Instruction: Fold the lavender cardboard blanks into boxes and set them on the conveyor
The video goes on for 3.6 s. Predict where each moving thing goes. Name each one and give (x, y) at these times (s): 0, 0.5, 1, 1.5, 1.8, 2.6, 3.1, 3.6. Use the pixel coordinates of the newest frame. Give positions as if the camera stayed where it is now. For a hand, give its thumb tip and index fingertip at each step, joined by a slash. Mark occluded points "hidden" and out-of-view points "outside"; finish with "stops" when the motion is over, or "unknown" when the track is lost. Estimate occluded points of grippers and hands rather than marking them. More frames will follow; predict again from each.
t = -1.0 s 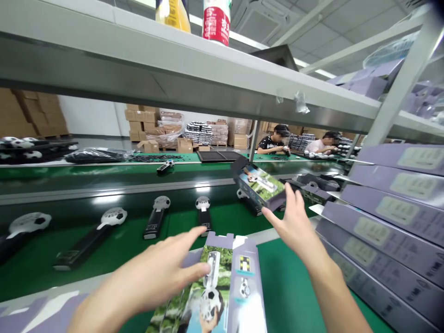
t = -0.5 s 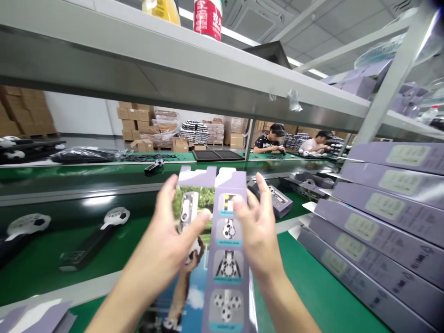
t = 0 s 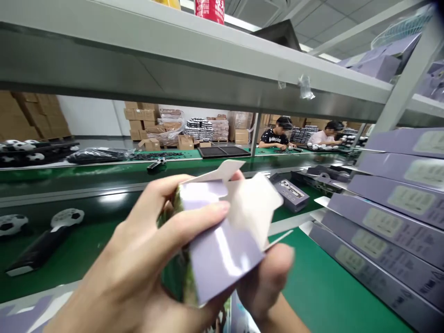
lavender cardboard box: (219, 236) (199, 246) hidden hidden hidden (277, 184) stops
lavender cardboard box: hidden hidden hidden hidden hidden (232, 288) (230, 225) (200, 232)
left hand: (220, 268)/(229, 218) (207, 258)/(226, 233) (197, 319)/(168, 245) (198, 309)/(167, 255) (207, 294)/(172, 225) (220, 257)/(215, 239) (245, 269)/(182, 162) (203, 250)/(203, 230)
right hand: (266, 267)/(210, 174) (236, 219)/(227, 187) (221, 327)/(195, 270) outside/(186, 270) outside/(211, 257) (241, 248)/(246, 229) unknown

